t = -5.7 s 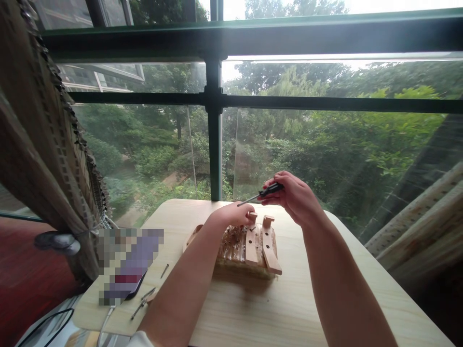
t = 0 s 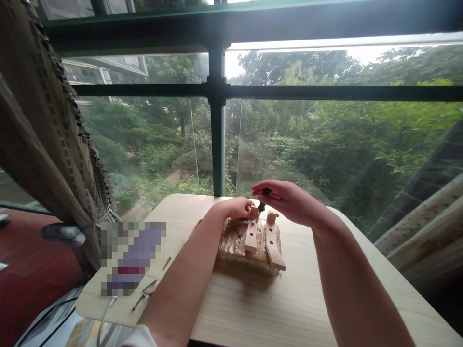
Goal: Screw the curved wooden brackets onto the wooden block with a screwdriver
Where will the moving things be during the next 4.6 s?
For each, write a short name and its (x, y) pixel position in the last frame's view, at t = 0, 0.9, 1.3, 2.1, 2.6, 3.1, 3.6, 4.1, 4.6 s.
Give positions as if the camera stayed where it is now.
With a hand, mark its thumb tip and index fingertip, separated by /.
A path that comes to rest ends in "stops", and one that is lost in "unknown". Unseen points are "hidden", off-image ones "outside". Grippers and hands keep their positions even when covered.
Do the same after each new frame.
black-handled screwdriver: (261, 206) (256, 207) (259, 206) (257, 207) (256, 209) (258, 212) (262, 215) stops
right hand: (259, 195)/(253, 193) (252, 202)/(248, 205) (256, 200)/(252, 201) (253, 201)/(249, 202) (252, 201)/(248, 202) (260, 208)/(254, 207) (256, 214)/(257, 211) (259, 204)/(265, 208) (264, 199)/(275, 215)

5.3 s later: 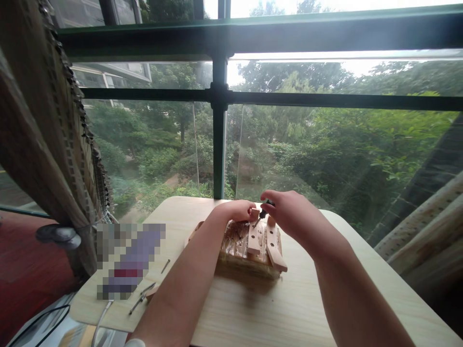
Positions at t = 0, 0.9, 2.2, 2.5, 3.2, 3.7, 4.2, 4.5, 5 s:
right hand: (265, 205)/(264, 207) (261, 200)/(270, 209) (265, 203)/(265, 205) (258, 203)/(271, 213) (263, 201)/(262, 196) (262, 201)/(267, 203) (259, 204)/(269, 212) (263, 208)/(264, 211) (264, 211)/(266, 216)

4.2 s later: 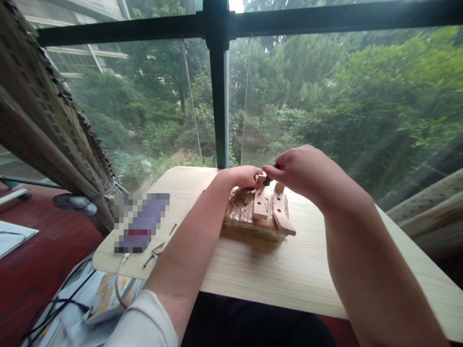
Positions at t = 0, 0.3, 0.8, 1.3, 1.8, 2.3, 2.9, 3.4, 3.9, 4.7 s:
right hand: (267, 168)/(278, 177) (272, 172)/(273, 176) (273, 175)/(275, 181) (274, 175)/(276, 181) (280, 180)/(279, 189) (270, 173)/(272, 180) (268, 174)/(268, 180) (268, 164)/(267, 160) (264, 169)/(269, 172) (261, 169)/(264, 172)

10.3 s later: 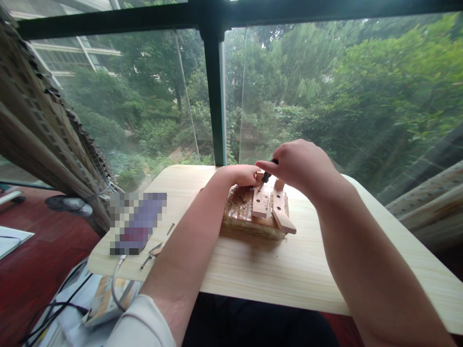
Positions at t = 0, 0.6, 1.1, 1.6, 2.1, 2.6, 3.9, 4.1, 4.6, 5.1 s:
black-handled screwdriver: (267, 175) (267, 175) (313, 145) (307, 178) (293, 181) (294, 183) (294, 180) (294, 181) (317, 167) (279, 165)
right hand: (259, 163)/(276, 169) (262, 161)/(284, 175) (328, 147)/(321, 143) (312, 184)/(311, 183) (299, 185)/(297, 183) (299, 183)/(299, 183) (302, 182)/(299, 182) (303, 183)/(300, 182) (328, 170)/(326, 173) (281, 147)/(290, 153)

